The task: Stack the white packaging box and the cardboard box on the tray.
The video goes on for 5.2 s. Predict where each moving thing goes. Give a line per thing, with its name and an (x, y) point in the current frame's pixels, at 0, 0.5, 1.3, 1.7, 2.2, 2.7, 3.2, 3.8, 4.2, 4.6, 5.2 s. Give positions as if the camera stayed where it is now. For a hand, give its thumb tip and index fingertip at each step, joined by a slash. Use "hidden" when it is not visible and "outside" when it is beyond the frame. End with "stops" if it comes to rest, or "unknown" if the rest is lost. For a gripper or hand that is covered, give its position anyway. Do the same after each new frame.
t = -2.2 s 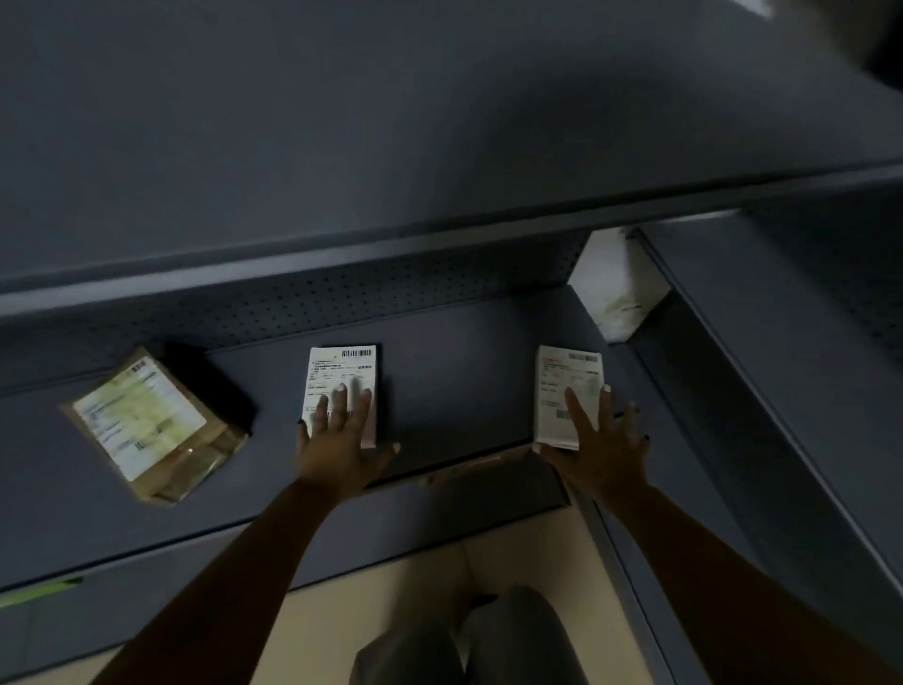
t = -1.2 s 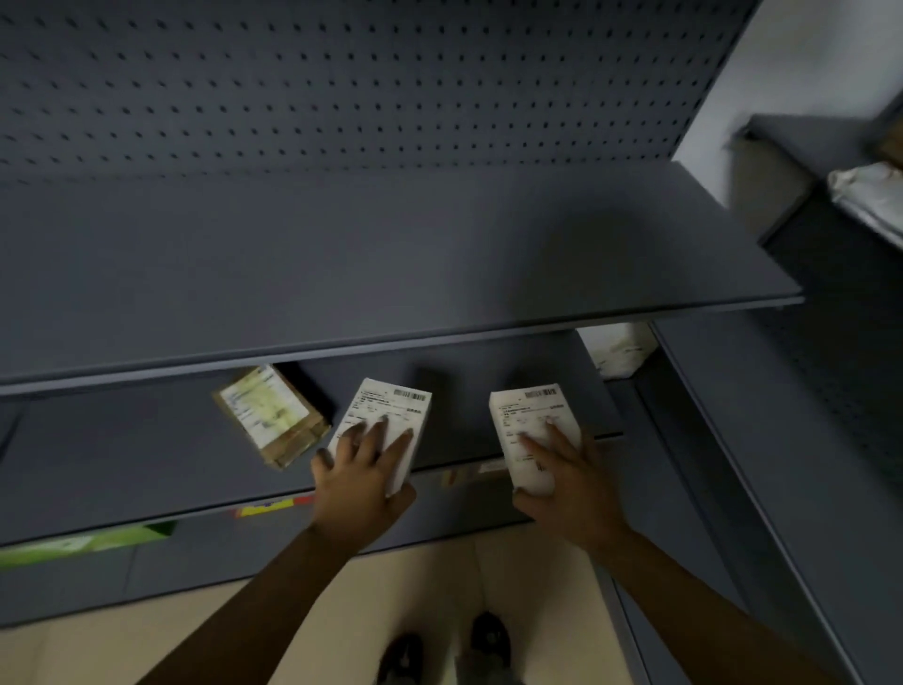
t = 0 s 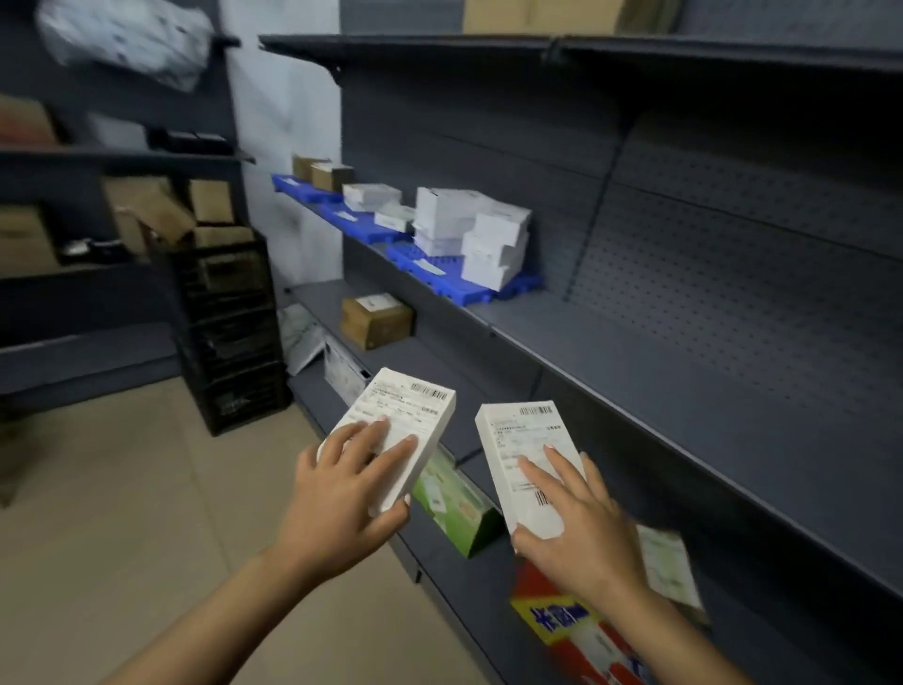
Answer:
flat white labeled box: (391, 435) (283, 303) (300, 210) (322, 188) (355, 185) (377, 191) (369, 183) stops
flat white labeled box: (532, 466) (370, 301) (370, 211) (393, 200) (412, 213) (414, 216) (396, 196) (398, 206) stops
left hand: (407, 502)/(409, 444) (287, 336)/(291, 304) (302, 222)/(305, 200) (310, 195)/(319, 178) (340, 187)/(350, 174) (364, 185)/(379, 180) (361, 179)/(374, 166) (359, 145)/(384, 127) (372, 135)/(417, 106) (383, 165)/(472, 115) (807, 224)/outside
right hand: (521, 528)/(519, 451) (351, 328)/(362, 290) (352, 221)/(364, 197) (368, 202)/(384, 188) (384, 204)/(404, 200) (384, 205)/(404, 201) (370, 177)/(396, 172) (353, 136)/(382, 116) (368, 134)/(396, 87) (391, 166)/(444, 93) outside

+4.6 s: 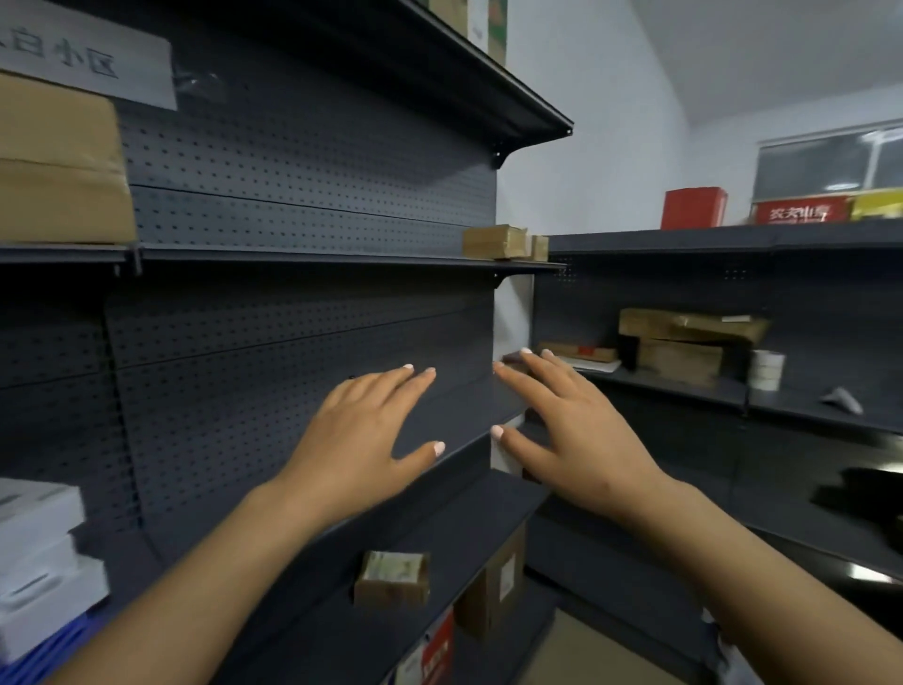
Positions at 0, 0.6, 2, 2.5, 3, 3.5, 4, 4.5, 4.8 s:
small brown cardboard box with top label: (494, 242) (494, 242) (494, 242) (504, 245) (509, 242) (524, 249) (512, 318) (480, 492) (377, 586)
small brown cardboard box with wraparound label: (538, 249) (538, 249) (538, 249) (535, 249) (541, 245) (557, 250) (546, 296) (490, 412) (400, 458)
left hand: (444, 442)/(433, 359) (522, 337)/(512, 296) (531, 246)/(520, 215) (529, 254)/(515, 236) (534, 256)/(526, 236) (556, 267)/(546, 244) (553, 330)/(544, 302) (533, 469)/(517, 446) (445, 541)/(429, 515)
right hand: (492, 424)/(492, 352) (558, 334)/(558, 297) (541, 269)/(540, 245) (536, 253)/(537, 232) (541, 253)/(547, 231) (560, 272)/(562, 246) (558, 323)/(549, 289) (516, 446)/(498, 398) (432, 493)/(406, 439)

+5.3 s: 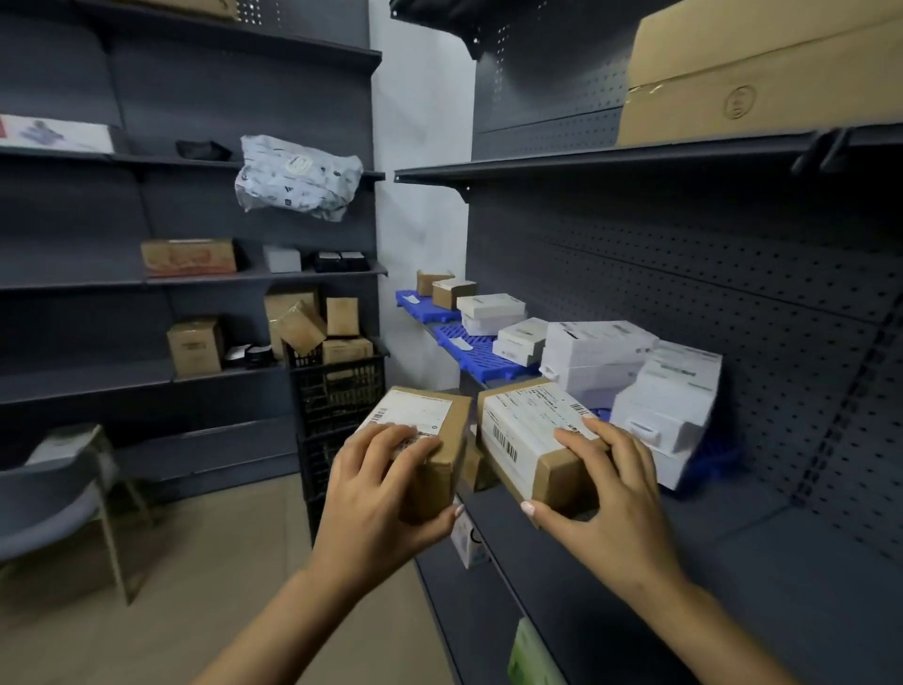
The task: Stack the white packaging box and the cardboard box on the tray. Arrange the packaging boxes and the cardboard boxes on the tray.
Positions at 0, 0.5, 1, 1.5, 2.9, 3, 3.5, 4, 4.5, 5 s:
small brown cardboard box with top label: (413, 445) (348, 377) (355, 342) (387, 305) (485, 294) (489, 295) (493, 294) (486, 283) stops
small brown cardboard box with wraparound label: (540, 442) (411, 357) (391, 313) (418, 280) (461, 267) (462, 267) (461, 264) (464, 267) (464, 267) hidden
left hand: (458, 505)/(434, 438) (349, 384)/(334, 350) (339, 331)/(332, 305) (375, 290)/(371, 269) (431, 265)/(437, 251) (434, 265)/(439, 253) (434, 266)/(441, 254) (427, 273)/(437, 254) (437, 312)/(449, 283) (470, 326)/(489, 304)
right hand: (527, 510)/(557, 433) (400, 392)/(422, 346) (381, 336)/(398, 302) (407, 298)/(422, 272) (440, 271)/(457, 258) (440, 269)/(458, 258) (439, 266)/(458, 250) (425, 273)/(438, 253) (442, 315)/(468, 298) (488, 348)/(511, 326)

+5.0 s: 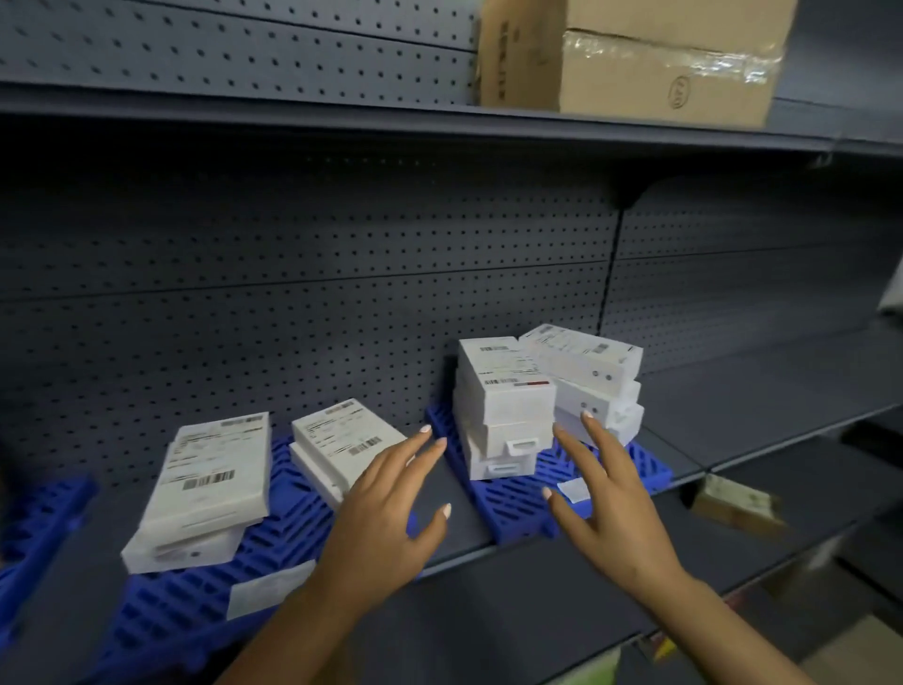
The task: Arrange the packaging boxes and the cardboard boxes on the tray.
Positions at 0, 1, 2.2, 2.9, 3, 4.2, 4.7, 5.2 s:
stack of white boxes with red-striped label: (504, 404) (512, 396) (486, 392) (482, 392) (488, 390) (478, 391) stops
left hand: (451, 503)/(445, 435) (520, 425)/(483, 367) (497, 413)/(467, 362) (498, 410)/(464, 357) (504, 400)/(467, 338) (616, 435)/(607, 373) (619, 431)/(584, 372) (581, 424)/(563, 393)
right hand: (546, 489)/(556, 426) (533, 437)/(534, 366) (522, 416)/(509, 349) (521, 413)/(510, 342) (525, 406)/(525, 330) (657, 430)/(657, 371) (630, 427)/(614, 393) (611, 420)/(597, 390)

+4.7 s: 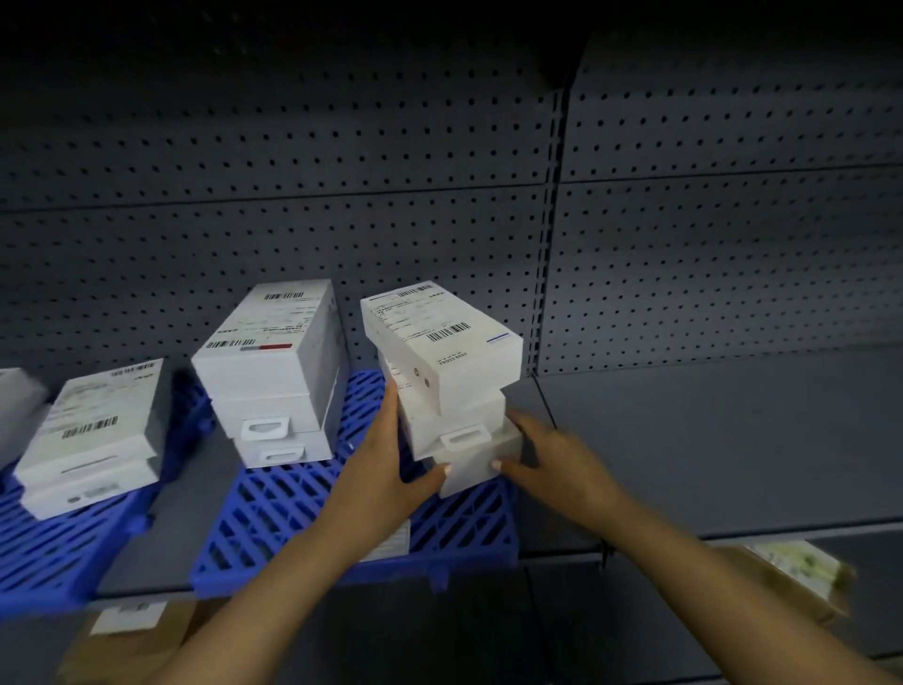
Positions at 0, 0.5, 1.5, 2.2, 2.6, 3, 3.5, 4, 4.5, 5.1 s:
white hang-tab box with blue mark: (440, 340) (442, 333) (453, 334) (456, 334) (455, 334) (448, 335) (443, 338) (445, 337) (456, 332) (460, 325)
pair of stacked white hang-tab boxes: (454, 431) (437, 423) (448, 414) stops
left hand: (451, 467)/(402, 369) (411, 442)/(410, 390) (425, 426)/(396, 366) (421, 434)/(406, 366) (461, 398)/(419, 300) (438, 385)/(413, 304) (421, 388)/(394, 314) (430, 383)/(415, 315) (398, 323)/(394, 293) (395, 322)/(411, 295)
right hand: (495, 459)/(495, 400) (467, 443)/(472, 392) (486, 422)/(498, 370) (481, 453)/(474, 391) (500, 404)/(521, 322) (492, 383)/(485, 319) (472, 389)/(476, 323) (474, 388)/(476, 325) (496, 369)/(503, 311) (531, 367)/(529, 310)

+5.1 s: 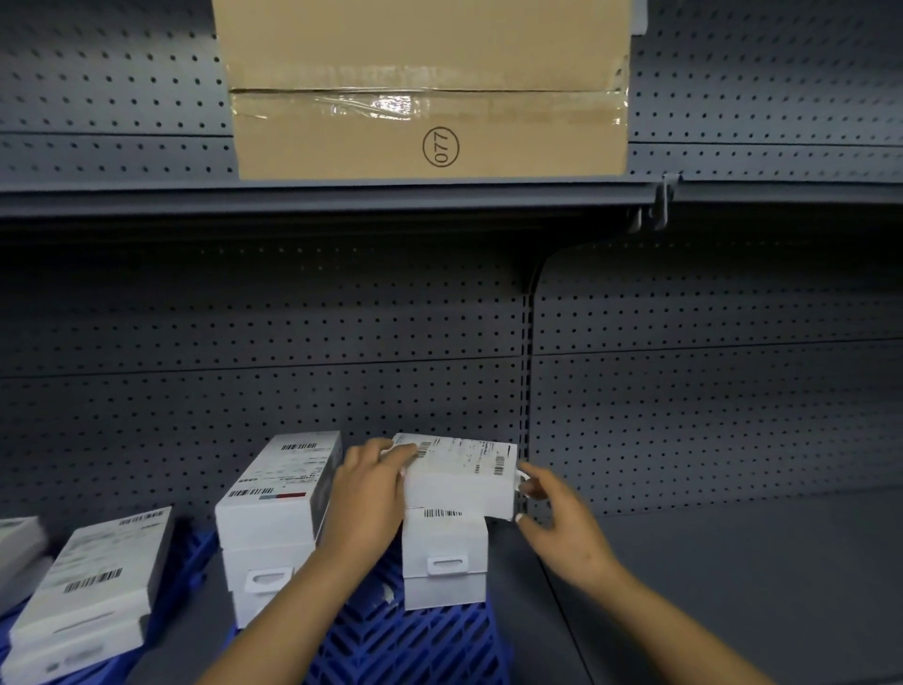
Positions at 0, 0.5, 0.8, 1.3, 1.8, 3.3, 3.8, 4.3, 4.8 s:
left hand: (398, 471)/(412, 447) (457, 499)/(429, 451) (456, 526)/(408, 466) (419, 521)/(413, 464) (418, 531)/(416, 464) (390, 592)/(375, 507) outside/(118, 617) outside outside/(33, 593)
right hand: (518, 513)/(513, 460) (510, 511)/(501, 461) (493, 511)/(489, 463) (473, 524)/(465, 469) (471, 526)/(465, 466) (470, 557)/(481, 470) outside/(189, 582) outside (72, 656)/(89, 567)

